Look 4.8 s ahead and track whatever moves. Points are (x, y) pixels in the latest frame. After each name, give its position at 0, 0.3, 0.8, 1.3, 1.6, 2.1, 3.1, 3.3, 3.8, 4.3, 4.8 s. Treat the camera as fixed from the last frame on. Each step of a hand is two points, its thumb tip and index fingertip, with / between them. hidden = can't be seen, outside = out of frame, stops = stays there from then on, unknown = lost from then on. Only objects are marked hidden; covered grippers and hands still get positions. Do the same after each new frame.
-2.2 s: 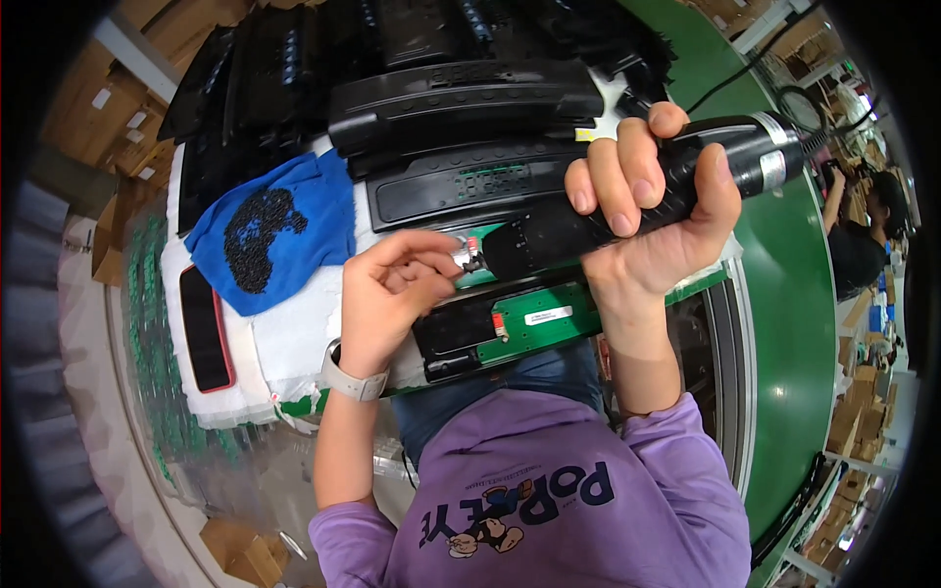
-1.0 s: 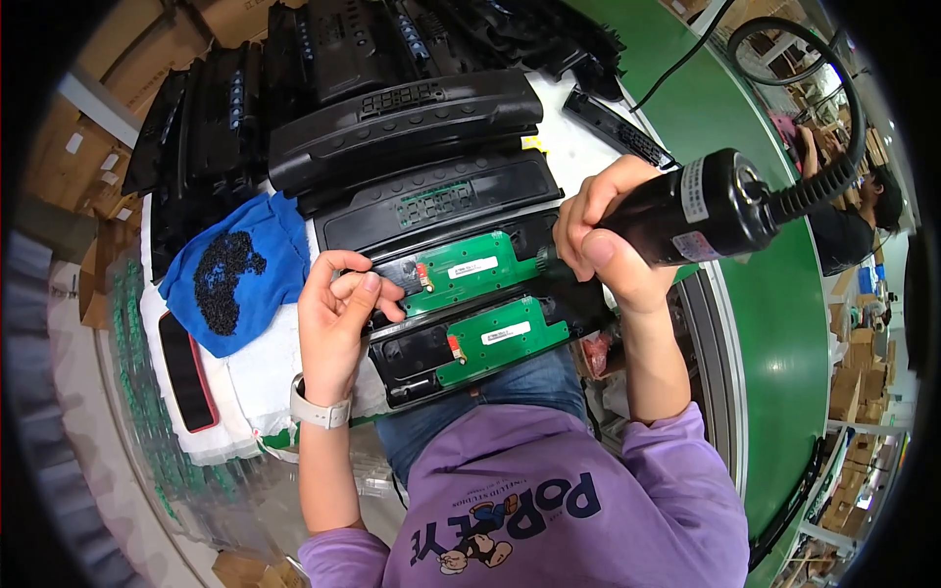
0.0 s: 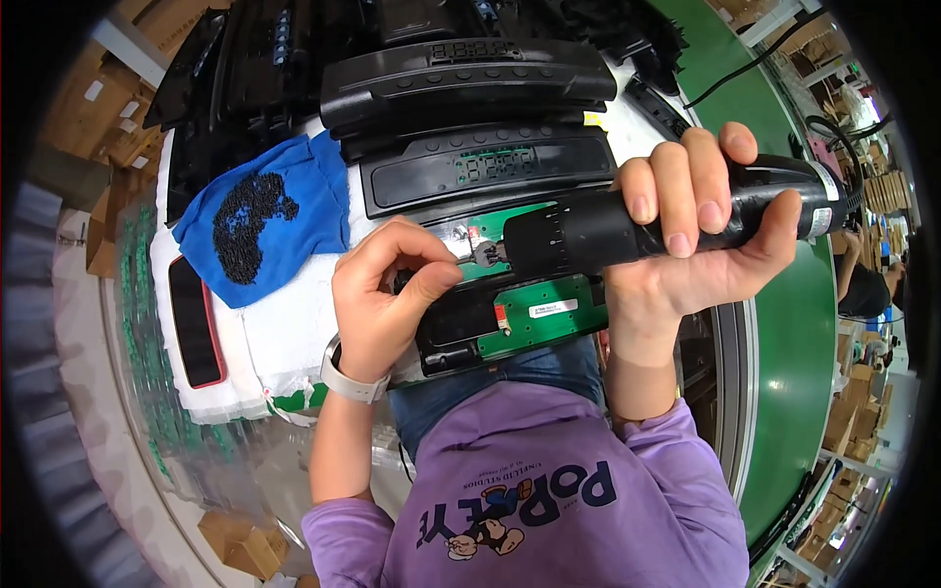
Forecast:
black electric screwdriver: (669, 220) (663, 219) (697, 258) (681, 296) (645, 279) (653, 302) (804, 356) (807, 361) (793, 359) (771, 340) (743, 321)
black housing with green circuit board: (503, 240) (503, 240) (503, 240) (503, 240) (503, 240) (503, 240) (535, 240) (517, 185) (490, 157) stops
black housing with green circuit board: (529, 316) (529, 316) (529, 316) (529, 316) (529, 316) (529, 316) (529, 316) (529, 316) (545, 309) (516, 247) (519, 239)
left hand: (460, 267)/(440, 260) (461, 267)/(444, 262) (504, 368)/(489, 312) (504, 363)/(507, 324) (504, 361)/(506, 324) (507, 360)/(507, 326) (471, 283)/(463, 276) (454, 234)/(443, 231) (535, 328)/(531, 270) (519, 296)/(522, 239) (259, 218)/(248, 213)
right hand: (800, 200)/(756, 130) (796, 210)/(740, 138) (743, 294)/(677, 207) (610, 361)/(606, 253) (518, 346)/(554, 275) (526, 370)/(547, 291) (822, 415)/(826, 364) (818, 425)/(824, 381) (800, 430)/(805, 380) (785, 409)/(786, 348) (751, 387)/(739, 316)

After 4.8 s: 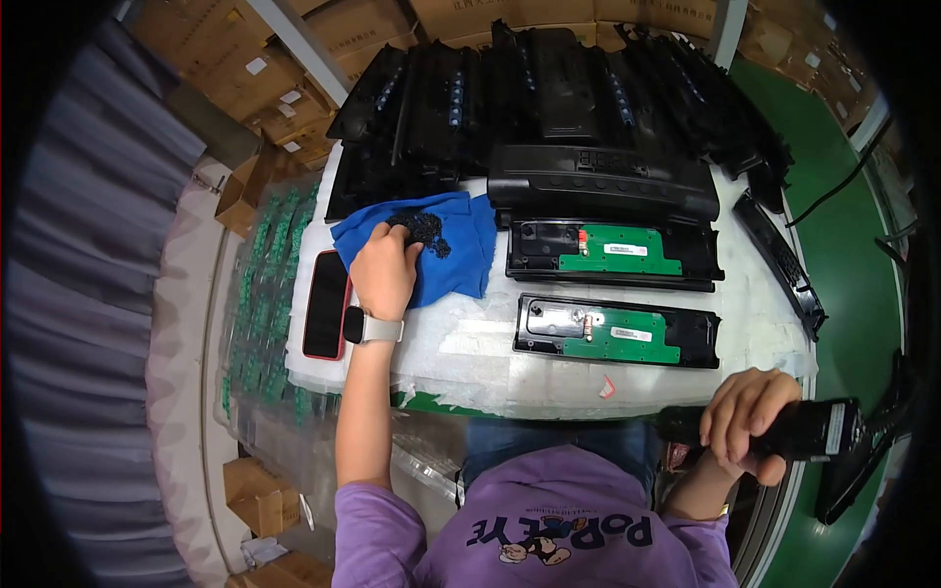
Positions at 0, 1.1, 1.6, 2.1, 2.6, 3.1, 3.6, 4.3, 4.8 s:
black electric screwdriver: (765, 428) (780, 288) (752, 277) (748, 279) (746, 240) (710, 232) (754, 263) (741, 266) (715, 287)
left hand: (413, 244)/(405, 237) (567, 269)/(572, 285) (586, 298)/(590, 292) (584, 307)/(586, 300) (587, 313)/(588, 311) (587, 311)/(592, 304) (583, 304)/(589, 293) (581, 314)/(586, 300) (524, 266)/(531, 262)
right hand: (757, 487)/(761, 422) (837, 327)/(793, 246) (819, 312)/(784, 243) (806, 294)/(771, 234) (705, 249)/(694, 215) (628, 263)/(645, 246) (797, 265)/(760, 220) (789, 263)/(744, 227) (629, 316)/(647, 275)

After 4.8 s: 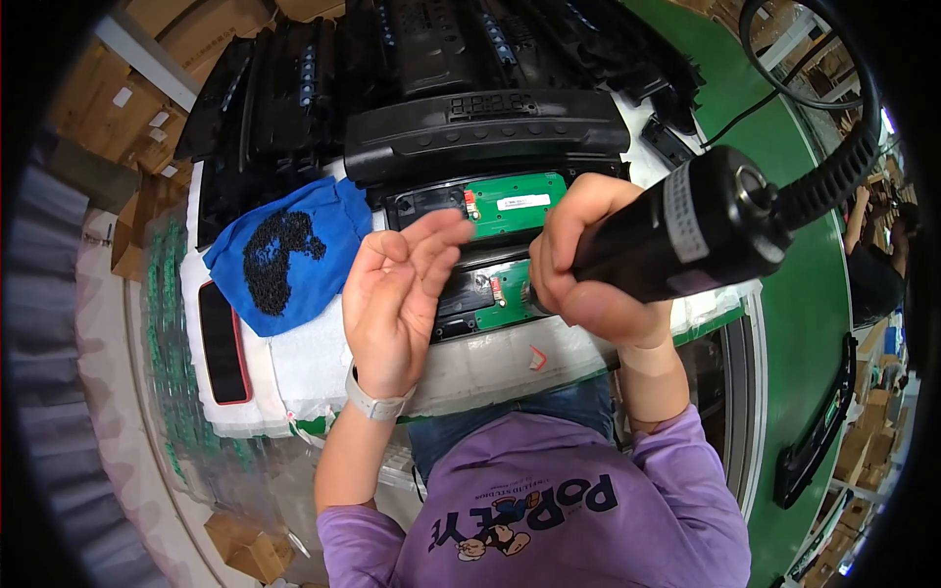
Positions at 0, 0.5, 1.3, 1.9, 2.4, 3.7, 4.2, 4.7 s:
black electric screwdriver: (654, 240) (651, 245) (660, 247) (654, 246) (660, 234) (558, 360) (665, 245) (660, 235)
left hand: (403, 253)/(410, 246) (447, 247)/(470, 240) (428, 248)/(464, 257) (437, 245)/(465, 256) (423, 259)/(444, 249) (416, 258)/(427, 252) (457, 306)/(470, 297) (467, 322)/(477, 317)
right hand: (546, 301)/(559, 237) (560, 293)/(566, 244) (761, 254)/(700, 186) (738, 254)/(680, 188) (724, 216)/(670, 164) (473, 402)/(465, 347) (764, 249)/(711, 182) (725, 201)/(676, 158)

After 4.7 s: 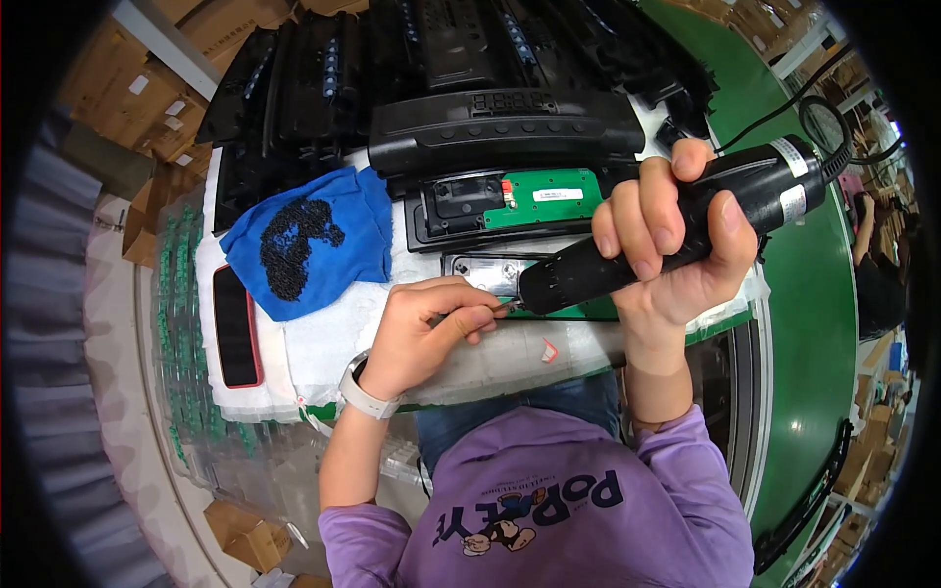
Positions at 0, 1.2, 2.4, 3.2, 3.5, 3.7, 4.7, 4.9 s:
black electric screwdriver: (673, 228) (706, 289) (710, 309) (677, 320) (696, 266) (691, 267) (734, 313) (734, 315)
left hand: (484, 311)/(493, 307) (488, 300)/(501, 293) (494, 274)/(493, 265) (491, 281)/(492, 284) (497, 299)/(504, 289) (500, 309)/(506, 296) (440, 258)/(456, 254) (451, 256)/(467, 256)
right hand: (735, 197)/(689, 156) (793, 308)/(751, 219) (659, 327)/(653, 263) (616, 353)/(621, 289) (788, 265)/(752, 199) (778, 255)/(743, 198) (725, 340)/(716, 272) (711, 338)/(709, 273)

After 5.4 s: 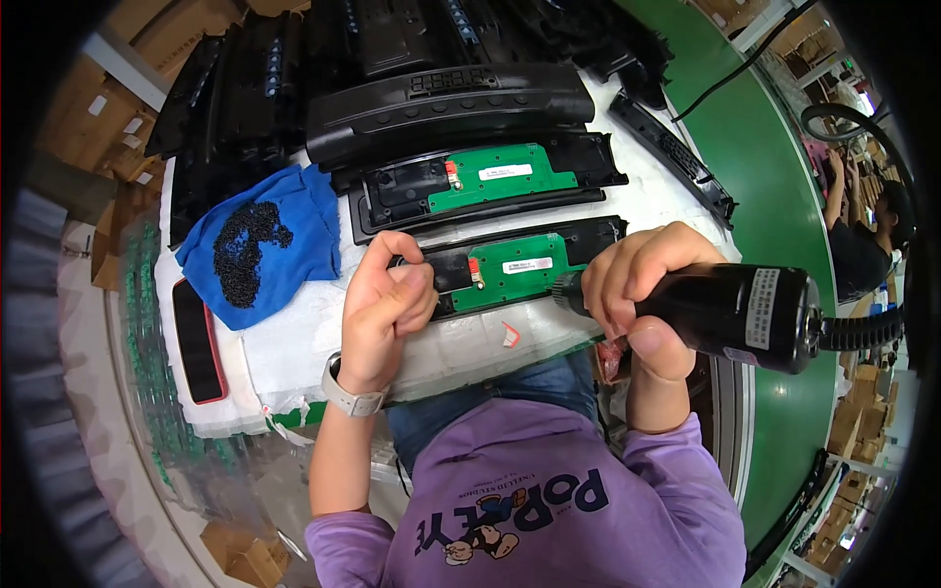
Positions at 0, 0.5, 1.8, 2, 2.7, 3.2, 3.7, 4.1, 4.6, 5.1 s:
black electric screwdriver: (698, 306) (684, 249) (699, 224) (689, 225) (715, 235) (710, 246) (712, 169) (673, 142) (707, 179) (719, 239)
left hand: (416, 256)/(419, 260) (451, 296)/(444, 297) (249, 241)/(241, 241) (243, 234)/(237, 234) (453, 290)/(457, 278) (471, 294)/(473, 278) (448, 272)/(448, 260) (456, 265)/(457, 255) (458, 269)/(458, 256) (499, 307)/(498, 289)
right hand: (642, 341)/(649, 276) (786, 256)/(734, 178) (611, 244)/(622, 214) (591, 253)/(612, 228) (802, 238)/(760, 175) (781, 248)/(741, 187) (660, 159)/(652, 140) (595, 155)/(602, 145) (645, 182)/(638, 145) (779, 235)/(742, 186)

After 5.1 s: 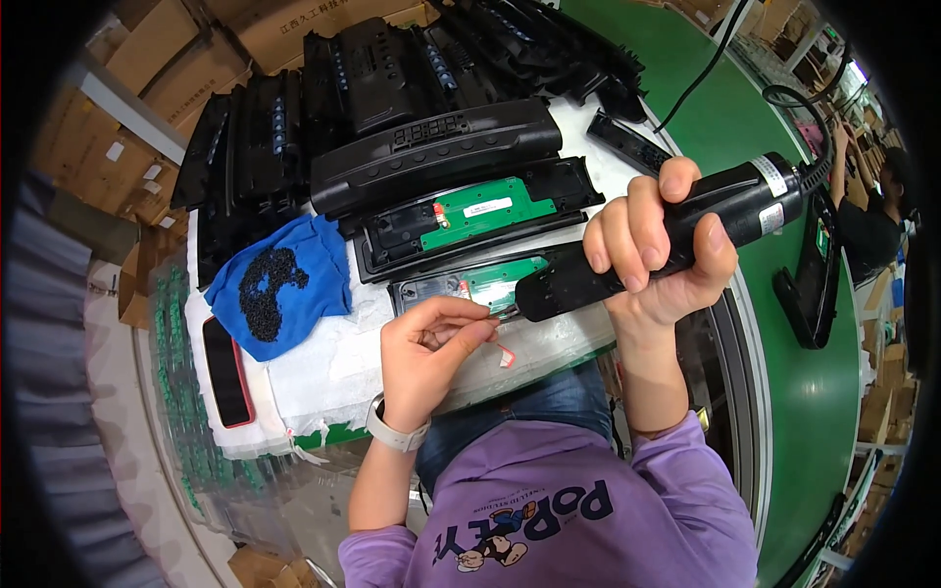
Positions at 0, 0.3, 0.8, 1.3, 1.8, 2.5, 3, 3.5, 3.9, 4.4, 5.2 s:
black electric screwdriver: (662, 238) (655, 235) (713, 224) (690, 226) (675, 243) (643, 175) (651, 211) stops
black housing with green circuit board: (503, 285) (503, 285) (505, 287) (500, 290) (504, 289) (468, 208) (466, 215) (469, 218) (481, 252) (476, 305) (451, 427)
stack of black display panels: (435, 150) (435, 150) (435, 150) (435, 150) (435, 150) (435, 150) (421, 154) (422, 162) (432, 195) (436, 231) (500, 363)
left hand: (487, 329)/(484, 313) (495, 336)/(490, 318) (515, 338)/(499, 298) (501, 328)/(498, 303) (502, 325)/(500, 313) (462, 245)/(456, 224) (500, 264)/(521, 252) (479, 217)/(514, 210) (490, 241)/(511, 234) (470, 306)/(493, 282) (486, 458)/(487, 417)
right hand: (723, 222)/(674, 183) (695, 218)/(655, 184) (698, 234)/(669, 190) (619, 255)/(625, 225) (607, 274)/(616, 239) (645, 207)/(659, 167) (457, 135)/(468, 117) (447, 147)/(448, 123) (456, 185)/(448, 147) (480, 242)/(457, 178) (556, 422)/(543, 301)

